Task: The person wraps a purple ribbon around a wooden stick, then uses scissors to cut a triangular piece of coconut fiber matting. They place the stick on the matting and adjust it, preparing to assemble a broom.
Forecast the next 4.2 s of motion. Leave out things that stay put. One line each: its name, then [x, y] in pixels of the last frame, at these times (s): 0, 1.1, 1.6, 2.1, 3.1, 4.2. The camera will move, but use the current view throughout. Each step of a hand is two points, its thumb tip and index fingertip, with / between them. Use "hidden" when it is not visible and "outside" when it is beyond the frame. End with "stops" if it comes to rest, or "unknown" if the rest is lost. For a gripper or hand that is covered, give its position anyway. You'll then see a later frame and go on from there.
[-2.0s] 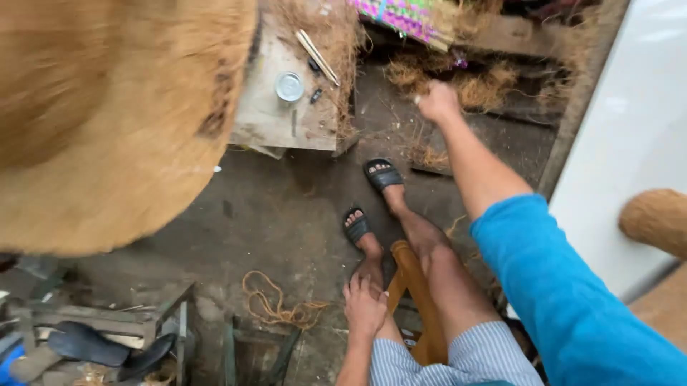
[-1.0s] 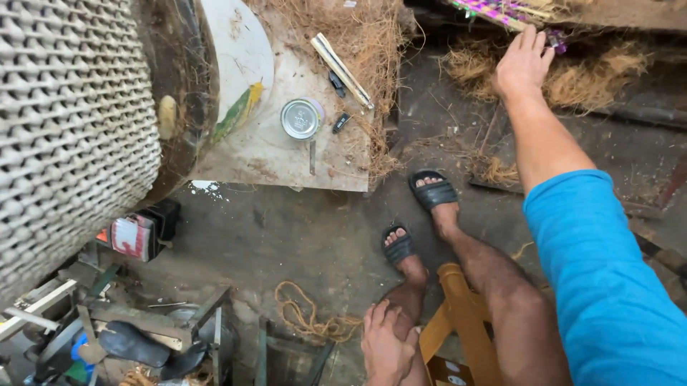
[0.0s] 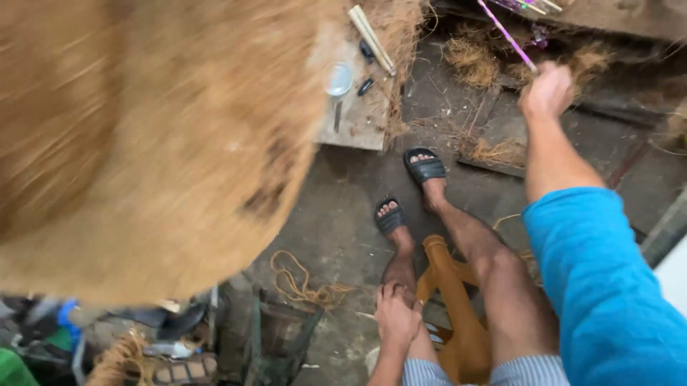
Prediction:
thin wooden stick: [505, 32] outside hidden outside outside outside
shiny purple ribbon: [505, 32] outside hidden outside outside outside
left hand: [419, 302]/[404, 289] outside outside outside outside unknown
right hand: [547, 72]/[542, 74] outside outside outside outside outside

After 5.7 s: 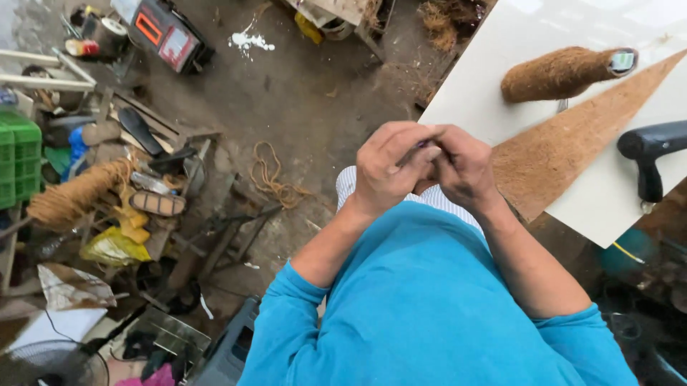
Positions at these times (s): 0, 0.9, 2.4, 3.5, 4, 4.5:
thin wooden stick: [423, 144] [426, 112] [430, 101] [432, 103] [436, 108] [436, 101]
shiny purple ribbon: [423, 144] [428, 109] [424, 111] [428, 109] [434, 112] [434, 105]
left hand: [439, 145]/[434, 127] [413, 132]/[421, 128] [409, 133]/[417, 135] [411, 128]/[421, 135] [418, 129]/[430, 133] [425, 126]/[427, 127]
right hand: [427, 142]/[419, 138] [451, 98]/[441, 95] [439, 92]/[430, 106] [439, 97]/[435, 95] [463, 97]/[456, 108] [461, 92]/[453, 99]

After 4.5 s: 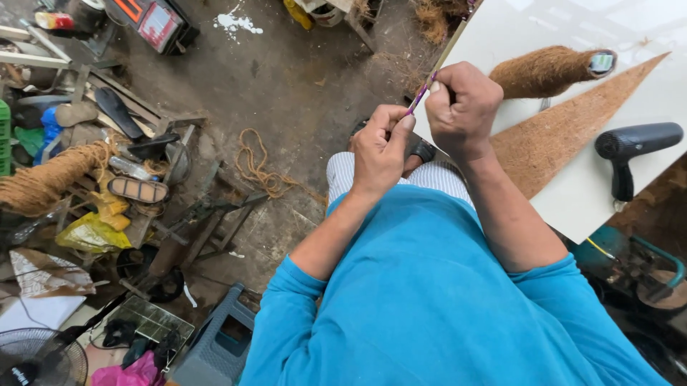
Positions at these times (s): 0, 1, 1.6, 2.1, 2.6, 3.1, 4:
thin wooden stick: [421, 94] [404, 94] [387, 83] [395, 84] [406, 82] [408, 84] [403, 93]
shiny purple ribbon: [419, 98] [402, 99] [388, 82] [394, 86] [404, 86] stops
left hand: [409, 119]/[411, 120] [399, 117]/[395, 120] [381, 105]/[380, 114] [391, 108]/[387, 116] [399, 107]/[395, 116] [403, 105]/[399, 112] [388, 103]/[395, 119]
right hand: [446, 85]/[437, 93] [433, 84]/[428, 93] [440, 81]/[431, 94] [412, 70]/[407, 70] [420, 67]/[419, 76] [433, 73]/[431, 80] [432, 74]/[423, 89]

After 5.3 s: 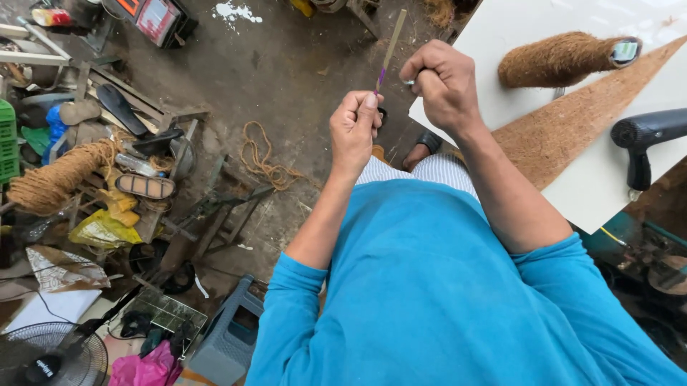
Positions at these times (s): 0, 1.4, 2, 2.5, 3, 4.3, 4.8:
thin wooden stick: [381, 77] [392, 84] [364, 81] [347, 80] [363, 86] [381, 80] [383, 71]
shiny purple ribbon: [382, 76] [390, 88] [363, 85] [347, 85] [362, 93] [377, 87] [380, 75]
left hand: [370, 97]/[380, 108] [375, 103]/[388, 117] [378, 95]/[370, 75] [357, 87]/[369, 91] [372, 98]/[374, 120] [372, 103]/[376, 103] [377, 88]/[375, 101]
right hand: [426, 78]/[406, 83] [415, 74]/[409, 84] [397, 109]/[367, 94] [390, 88]/[387, 91] [368, 73]/[360, 64] [406, 78]/[407, 85] [403, 70]/[401, 71]

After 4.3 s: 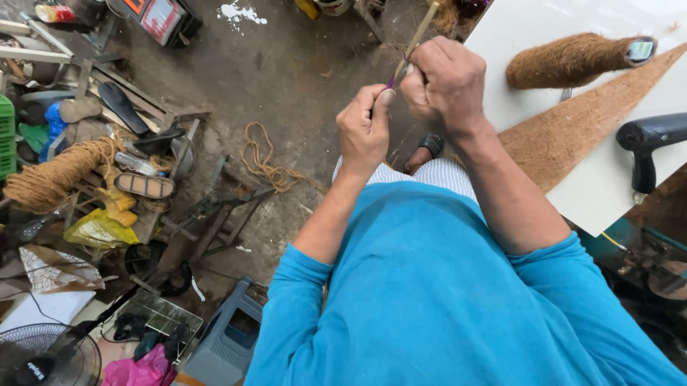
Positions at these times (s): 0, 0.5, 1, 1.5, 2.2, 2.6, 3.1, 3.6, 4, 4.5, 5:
thin wooden stick: [397, 73] [399, 65] [404, 63] [370, 61] [390, 57] [401, 58] [403, 68] [392, 61] [362, 51] [373, 70] [392, 66]
shiny purple ribbon: [393, 80] [395, 69] [401, 69] [368, 65] [389, 57] [398, 63] [399, 77] [396, 74] [334, 171] [372, 73] [392, 52]
left hand: [388, 96]/[390, 96] [393, 81]/[389, 95] [396, 82]/[394, 94] [367, 76]/[365, 92] [387, 76]/[383, 93] [394, 71]/[389, 96] [394, 83]/[395, 101] [384, 80]/[393, 83] [360, 56]/[368, 69] [370, 56]/[373, 71] [386, 62]/[385, 76]
right hand: [422, 72]/[423, 78] [419, 63]/[417, 64] [419, 67]/[422, 68] [448, 40]/[435, 33] [411, 43]/[415, 53] [420, 48]/[423, 54] [425, 60]/[422, 69] [413, 72]/[407, 74] [433, 33]/[418, 12] outside/[387, 5] outside/[424, 2]

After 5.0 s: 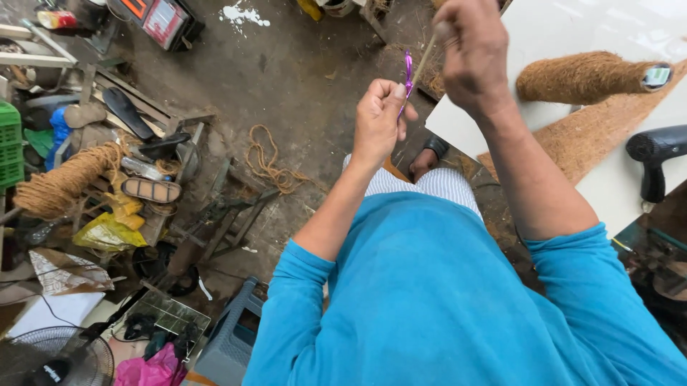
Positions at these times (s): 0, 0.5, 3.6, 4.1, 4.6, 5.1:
thin wooden stick: [408, 92] [416, 86] [322, 51] [282, 64] [247, 54] [192, 13]
shiny purple ribbon: [408, 77] [411, 79] [428, 33] [417, 46] [407, 59] [397, 71]
left hand: [402, 87]/[401, 100] [401, 83]/[404, 93] [367, 62]/[362, 57] [309, 61]/[299, 56] [273, 52]/[263, 42] [302, 47]/[295, 29]
right hand: [448, 24]/[443, 32] [435, 42]/[433, 25] unknown

